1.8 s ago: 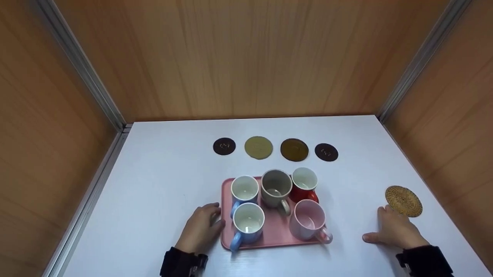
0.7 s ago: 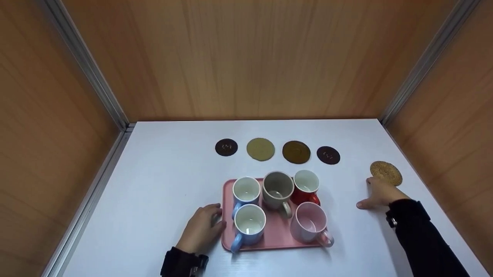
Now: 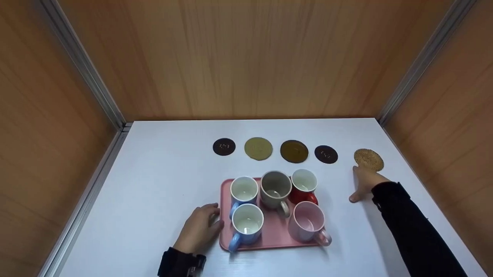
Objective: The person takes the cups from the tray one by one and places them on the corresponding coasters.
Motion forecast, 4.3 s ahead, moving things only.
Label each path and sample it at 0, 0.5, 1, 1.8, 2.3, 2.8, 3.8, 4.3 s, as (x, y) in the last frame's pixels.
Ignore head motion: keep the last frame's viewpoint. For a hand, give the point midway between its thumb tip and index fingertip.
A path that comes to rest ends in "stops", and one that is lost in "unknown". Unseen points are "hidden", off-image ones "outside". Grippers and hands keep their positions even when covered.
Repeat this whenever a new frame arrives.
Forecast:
right hand: (348, 185) (347, 184) (347, 183) (347, 183) (347, 182) (346, 181) (345, 185) (332, 185)

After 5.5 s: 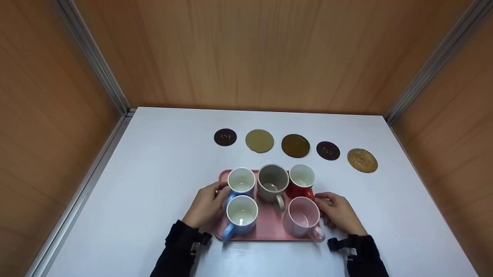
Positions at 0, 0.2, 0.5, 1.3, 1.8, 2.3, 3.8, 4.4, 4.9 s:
light blue mug: (241, 185) (241, 185) (241, 184) (232, 180) (208, 146) (213, 129) (223, 124) stops
left hand: (226, 187) (227, 198) (230, 199) (214, 186) (191, 155) (202, 138) (218, 134) (214, 144) (221, 206)

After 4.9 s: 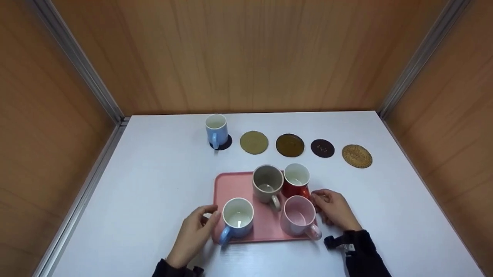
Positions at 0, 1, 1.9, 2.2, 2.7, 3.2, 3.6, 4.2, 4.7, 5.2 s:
light blue mug: (238, 218) (239, 217) (241, 218) (241, 218) (239, 217) (238, 217) (239, 217) (240, 216) (242, 216) (240, 206)
left hand: (217, 209) (229, 235) (233, 237) (233, 237) (229, 235) (228, 234) (228, 234) (228, 234) (227, 231) (225, 223)

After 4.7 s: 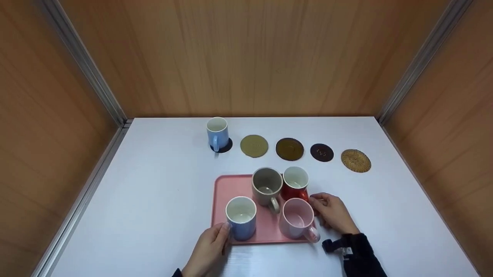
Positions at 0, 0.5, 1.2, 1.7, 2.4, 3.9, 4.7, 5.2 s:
light blue mug: (241, 218) (239, 208) (245, 200) (243, 198) (236, 190) (243, 145) (255, 132) (255, 134)
left hand: (226, 233) (225, 224) (229, 218) (228, 216) (225, 207) (231, 155) (245, 140) (247, 142)

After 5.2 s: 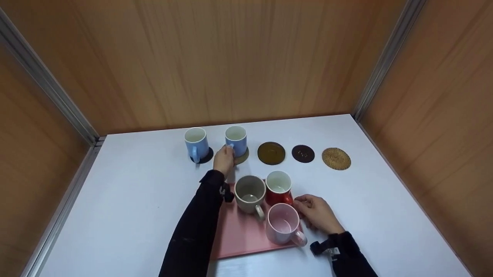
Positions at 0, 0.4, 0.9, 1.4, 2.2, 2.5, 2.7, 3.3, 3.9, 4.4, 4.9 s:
red mug with white interior: (278, 188) (278, 188) (278, 188) (278, 188) (278, 188) (279, 191) (280, 191) (279, 193) (280, 193) (287, 188) (285, 165)
left hand: (228, 150) (221, 154) (211, 199) (224, 220) stops
right hand: (290, 202) (290, 202) (290, 202) (291, 202) (288, 205) (287, 208) (287, 208) (290, 207) (293, 208) (301, 201) (297, 177)

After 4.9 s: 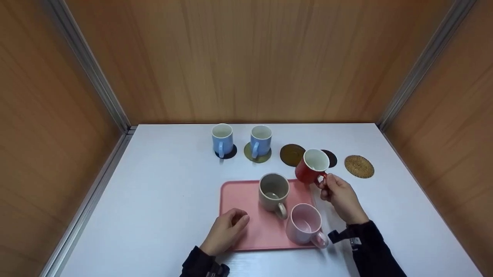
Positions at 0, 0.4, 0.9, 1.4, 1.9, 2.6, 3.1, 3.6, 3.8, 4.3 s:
red mug with white interior: (312, 166) (300, 147) (292, 141) (293, 143) stops
pink mug: (304, 223) (304, 223) (304, 223) (304, 223) (304, 223) (304, 223) (305, 223) (305, 217) (307, 211) (307, 212)
right hand: (322, 180) (306, 155) (294, 148) (296, 151) (297, 156) (297, 199) (299, 216) (299, 216) (302, 208) (306, 208)

